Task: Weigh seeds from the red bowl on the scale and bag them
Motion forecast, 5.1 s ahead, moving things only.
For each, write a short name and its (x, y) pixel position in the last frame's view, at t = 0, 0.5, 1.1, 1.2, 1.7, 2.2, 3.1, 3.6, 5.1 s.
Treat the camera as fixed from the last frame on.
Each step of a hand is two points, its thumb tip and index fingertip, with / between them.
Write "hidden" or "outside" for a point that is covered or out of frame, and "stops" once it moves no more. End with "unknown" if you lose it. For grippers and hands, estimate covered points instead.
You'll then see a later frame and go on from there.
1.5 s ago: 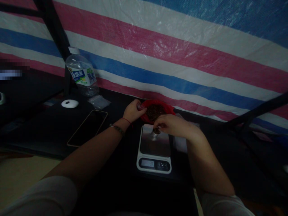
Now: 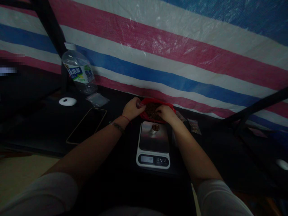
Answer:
right hand: (158, 113)/(155, 111) (159, 112)/(156, 112) (159, 122)/(154, 123) (158, 126)/(153, 128) (158, 128)/(152, 129) (157, 125)/(153, 123) (155, 123)/(151, 124) (156, 121)/(152, 122) (152, 134)/(150, 135)

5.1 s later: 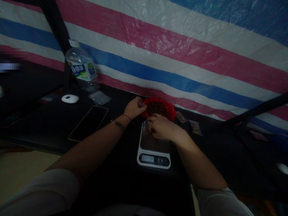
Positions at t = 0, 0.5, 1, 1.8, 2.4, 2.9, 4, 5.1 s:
small clear plastic cup: (158, 129) (158, 129) (158, 129) (160, 128) (168, 116) (163, 118) (160, 115) (156, 128)
small clear zip bag: (142, 103) (141, 104) (141, 104) (141, 104) (151, 113) (154, 118) (153, 117) (141, 113)
left hand: (147, 106)/(143, 103) (146, 106)/(143, 104) (146, 106)/(143, 104) (147, 106)/(144, 102) (154, 117)/(155, 109) (158, 123)/(159, 114) (157, 123)/(160, 112) (144, 104)/(152, 101)
right hand: (154, 133)/(151, 135) (163, 114)/(158, 114) (159, 121)/(155, 121) (160, 134)/(157, 118) (163, 120)/(164, 111) (161, 121)/(160, 115) (163, 120)/(163, 110) (161, 117)/(159, 106)

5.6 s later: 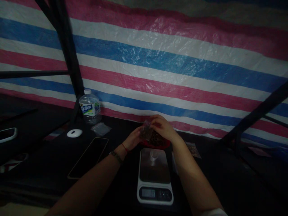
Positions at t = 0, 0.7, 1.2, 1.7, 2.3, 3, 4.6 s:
small clear zip bag: (146, 131) (149, 133) (149, 135) (149, 136) (149, 137) (149, 139) hidden
left hand: (141, 132)/(145, 128) (148, 137)/(147, 130) (145, 131)/(144, 131) (145, 131)/(143, 131) (146, 133)/(145, 132) (146, 135)/(147, 134) (142, 131)/(143, 129)
right hand: (151, 126)/(150, 127) (153, 128)/(151, 129) (152, 129)/(152, 130) (151, 130)/(151, 131) (150, 131)/(150, 132) (148, 134)/(148, 134) unknown

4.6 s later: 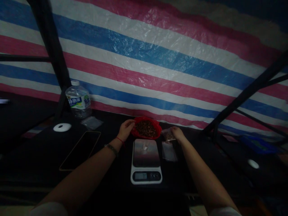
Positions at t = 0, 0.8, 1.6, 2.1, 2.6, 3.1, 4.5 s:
small clear plastic cup: (146, 145) (146, 145) (146, 145) (145, 141) (140, 127) stops
left hand: (135, 124)/(135, 122) (138, 129)/(141, 127) (141, 135)/(144, 132) (148, 146)/(150, 140) (142, 130)/(143, 124) (140, 128)/(141, 123) (142, 131)/(143, 125)

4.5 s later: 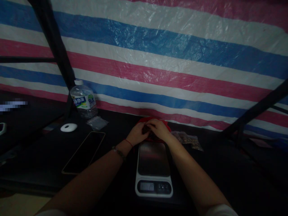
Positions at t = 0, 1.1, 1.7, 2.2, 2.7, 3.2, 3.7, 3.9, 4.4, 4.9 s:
right hand: (149, 125)/(145, 125) (151, 133)/(147, 132) (150, 127)/(145, 127) unknown

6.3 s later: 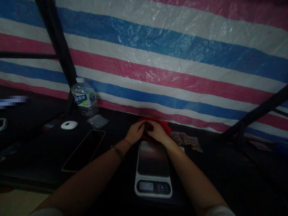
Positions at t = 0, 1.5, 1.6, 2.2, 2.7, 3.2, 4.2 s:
left hand: (144, 126)/(148, 121) (144, 125)/(145, 125) (144, 125)/(145, 125) (145, 127)/(146, 120) (145, 126)/(144, 120) (145, 127)/(145, 122) (149, 133)/(150, 128)
right hand: (148, 131)/(143, 123) (147, 131)/(143, 123) (147, 131)/(143, 124) (147, 128)/(147, 122) (149, 128)/(147, 121) (152, 132)/(147, 132) (149, 128)/(144, 125)

